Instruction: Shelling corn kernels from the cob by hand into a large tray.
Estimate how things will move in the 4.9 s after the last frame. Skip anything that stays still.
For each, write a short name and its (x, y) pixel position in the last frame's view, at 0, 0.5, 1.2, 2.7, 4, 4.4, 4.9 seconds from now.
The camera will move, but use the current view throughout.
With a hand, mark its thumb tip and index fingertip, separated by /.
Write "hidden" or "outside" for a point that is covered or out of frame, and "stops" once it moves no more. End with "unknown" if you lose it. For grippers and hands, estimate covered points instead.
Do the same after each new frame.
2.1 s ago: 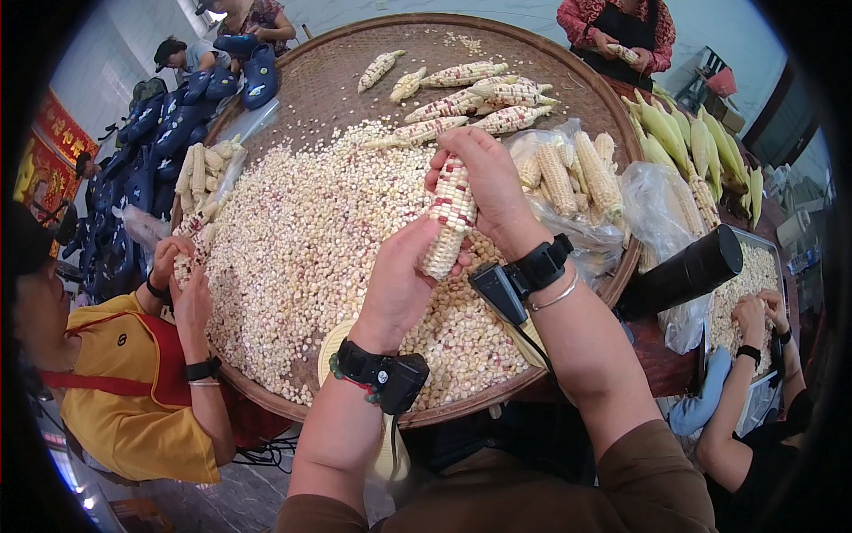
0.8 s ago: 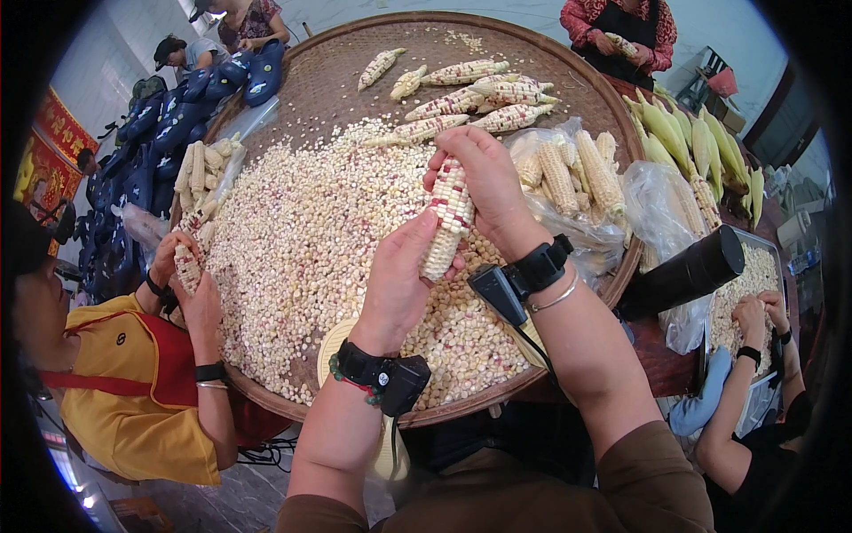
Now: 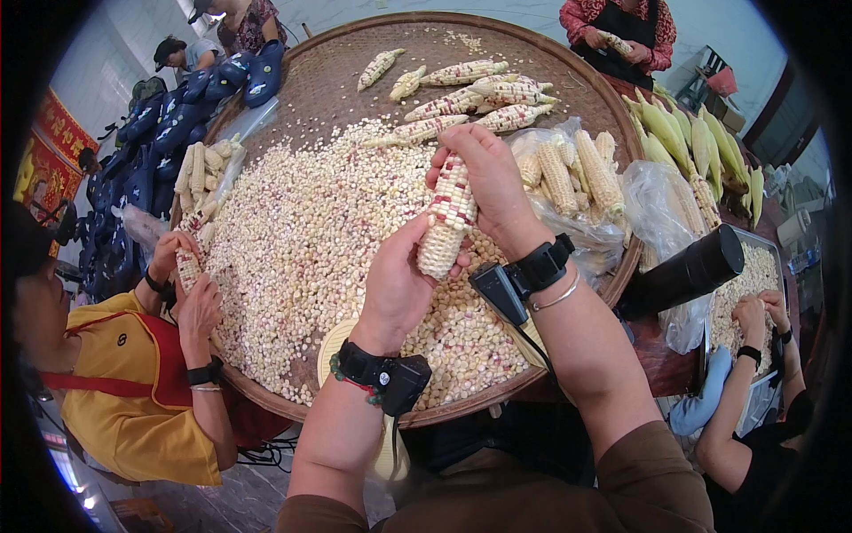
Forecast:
left hand: (419, 215)/(455, 216) (427, 215)/(454, 221) (431, 222)/(461, 223) (429, 219)/(460, 221) (443, 223)/(462, 223) (444, 223)/(458, 225) (428, 217)/(458, 222)

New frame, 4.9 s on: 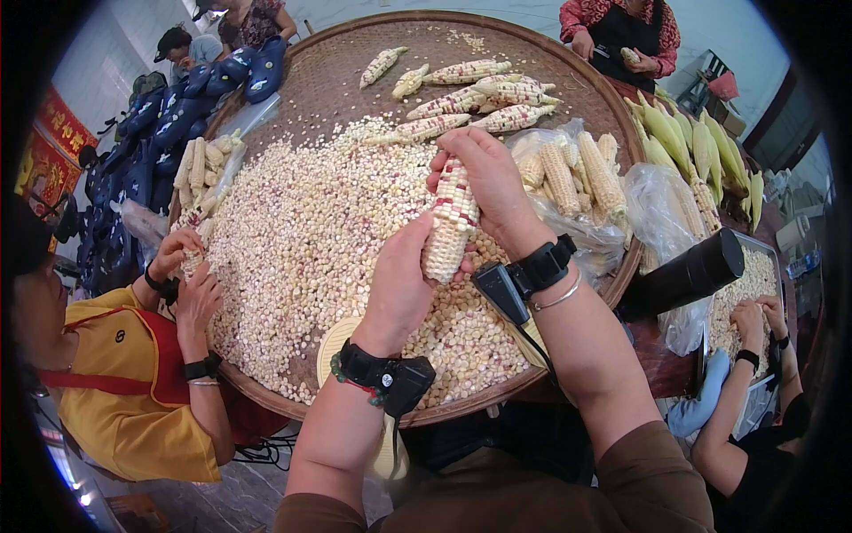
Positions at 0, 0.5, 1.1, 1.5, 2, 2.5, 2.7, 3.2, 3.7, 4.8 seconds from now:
right hand: (444, 136)/(441, 145) (443, 139)/(436, 144) (441, 140)/(437, 146) (440, 141)/(434, 147) (436, 146)/(433, 152) (431, 151)/(427, 156) (431, 153)/(427, 157) (435, 151)/(431, 155) (441, 146)/(436, 149) (442, 140)/(440, 146)

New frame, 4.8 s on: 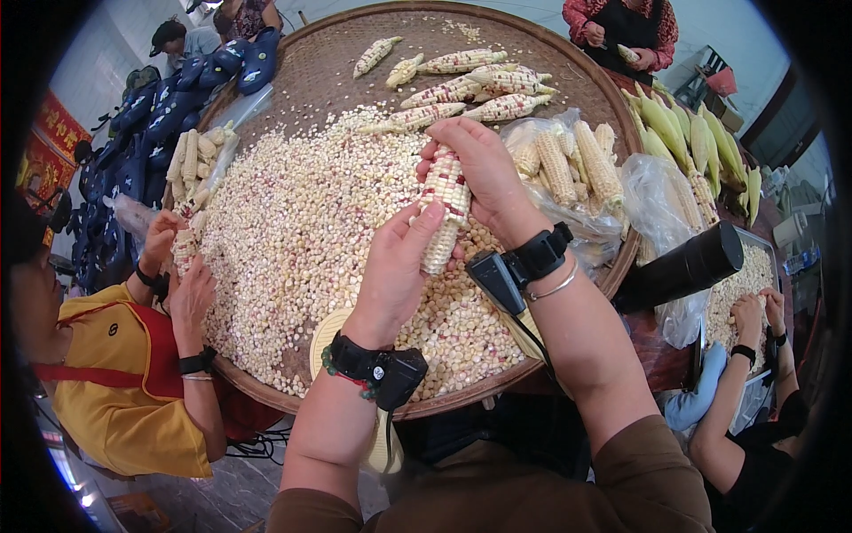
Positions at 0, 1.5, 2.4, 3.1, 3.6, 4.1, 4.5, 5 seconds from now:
left hand: (430, 206)/(450, 209) (424, 209)/(450, 210) (427, 206)/(452, 208) (425, 207)/(455, 208) (422, 206)/(455, 208) (398, 200)/(445, 203) (436, 207)/(449, 214) (419, 201)/(456, 210)

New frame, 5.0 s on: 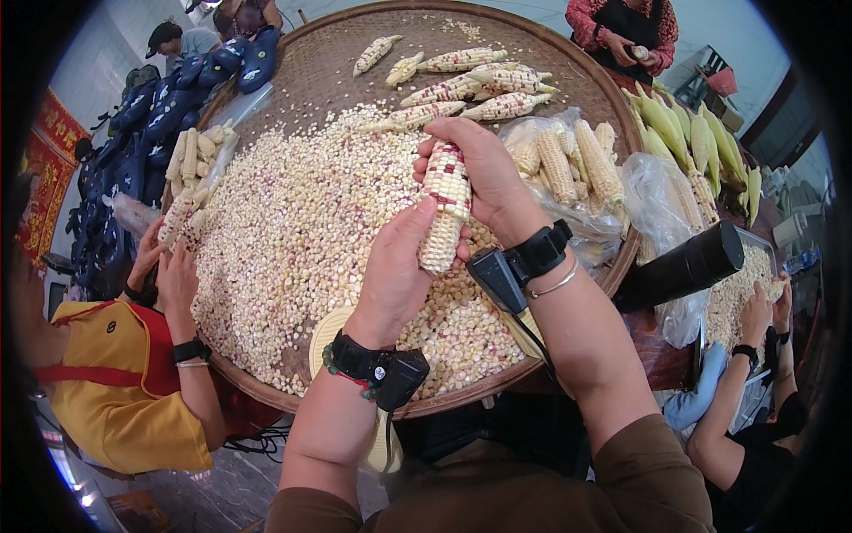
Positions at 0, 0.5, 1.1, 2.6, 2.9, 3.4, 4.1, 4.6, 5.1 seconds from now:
left hand: (421, 199)/(457, 208) (399, 197)/(447, 202) (429, 202)/(453, 205) (433, 204)/(454, 205) (428, 203)/(458, 203) (426, 204)/(457, 203) (415, 195)/(453, 200) (433, 204)/(455, 209) (428, 206)/(458, 203)

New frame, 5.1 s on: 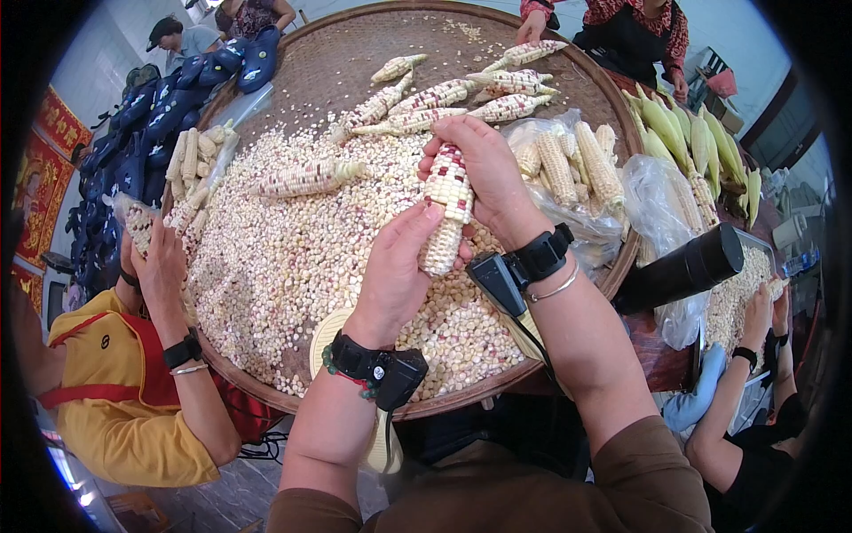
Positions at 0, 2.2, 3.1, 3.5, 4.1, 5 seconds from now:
left hand: (429, 208)/(459, 205) (405, 198)/(453, 203) (424, 204)/(456, 207) (411, 201)/(455, 198) (431, 206)/(448, 202) (405, 200)/(446, 199)

